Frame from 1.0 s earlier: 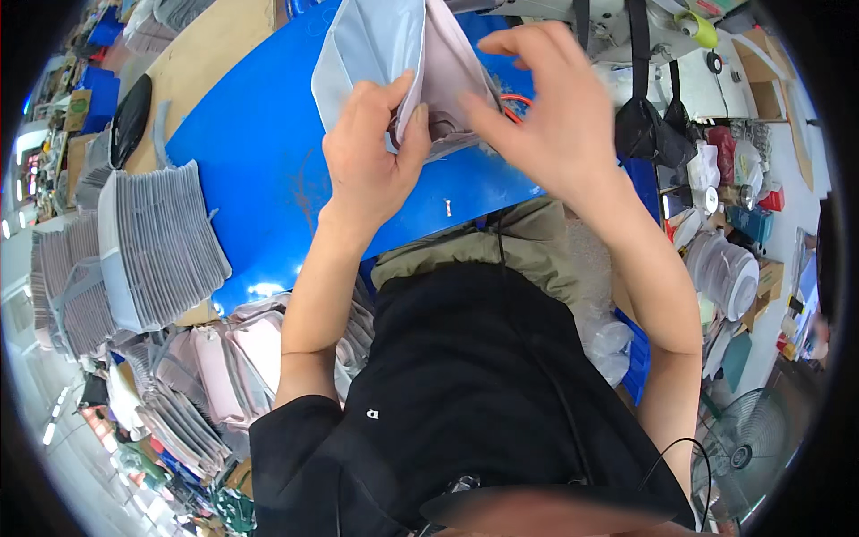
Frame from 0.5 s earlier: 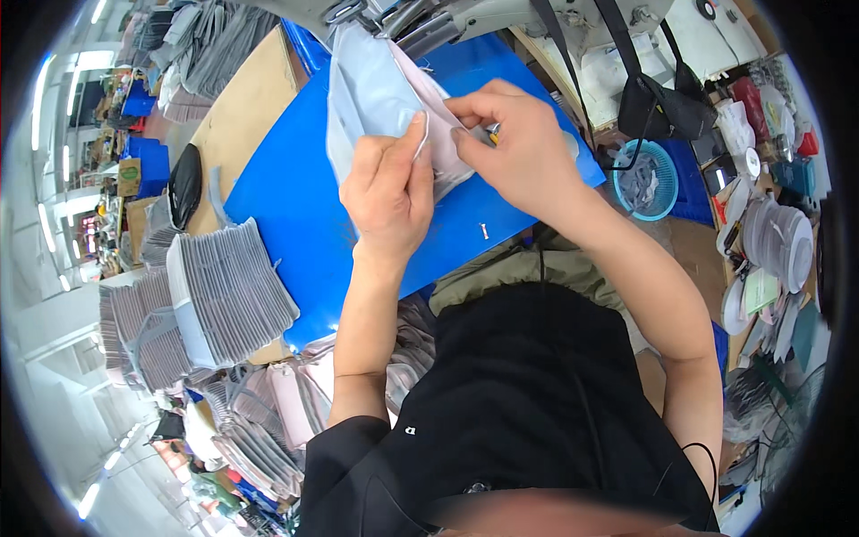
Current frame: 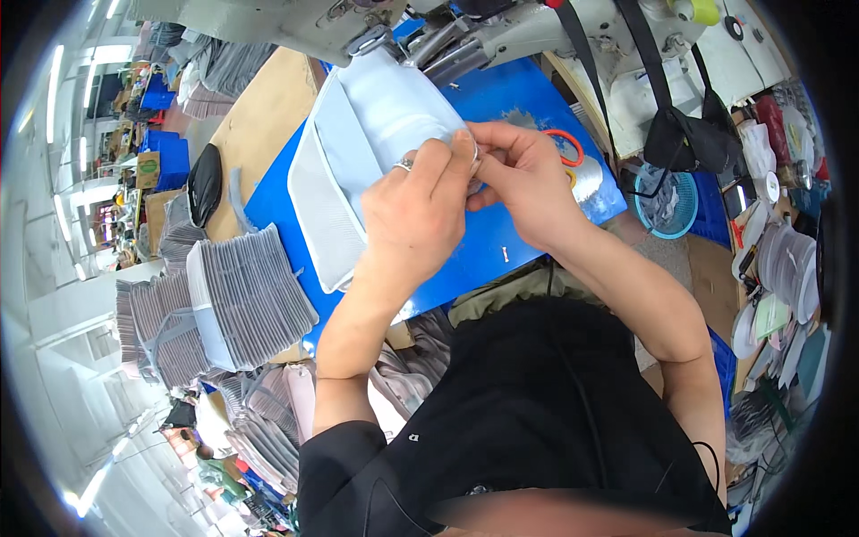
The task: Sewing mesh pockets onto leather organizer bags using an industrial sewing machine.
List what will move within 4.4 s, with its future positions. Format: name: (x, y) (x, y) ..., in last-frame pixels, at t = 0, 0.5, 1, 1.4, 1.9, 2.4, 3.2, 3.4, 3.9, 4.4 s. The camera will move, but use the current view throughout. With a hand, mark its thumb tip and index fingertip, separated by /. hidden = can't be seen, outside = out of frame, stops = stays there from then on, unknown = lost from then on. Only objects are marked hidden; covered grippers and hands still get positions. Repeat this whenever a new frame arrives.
light blue organizer bag with gray mesh pocket: (365, 148) (351, 103) (383, 122) (340, 117) (293, 129) (277, 165) (352, 198) (358, 195) (412, 188) (426, 173)
left hand: (456, 179)/(467, 135) (421, 114)/(427, 90) (381, 145)/(359, 94) (354, 161)/(394, 104) (348, 148)/(386, 107) (363, 138)/(392, 88) (407, 138)/(391, 87) (409, 139)/(391, 85) (451, 113)/(420, 76) (366, 189)/(358, 177)
right hand: (462, 150)/(446, 136) (422, 97)/(411, 90) (416, 102)/(413, 87) (417, 113)/(419, 88) (425, 102)/(420, 91) (417, 88)/(419, 87) (418, 109)/(412, 83) (424, 107)/(411, 85) (431, 82)/(419, 88) (444, 127)/(436, 99)

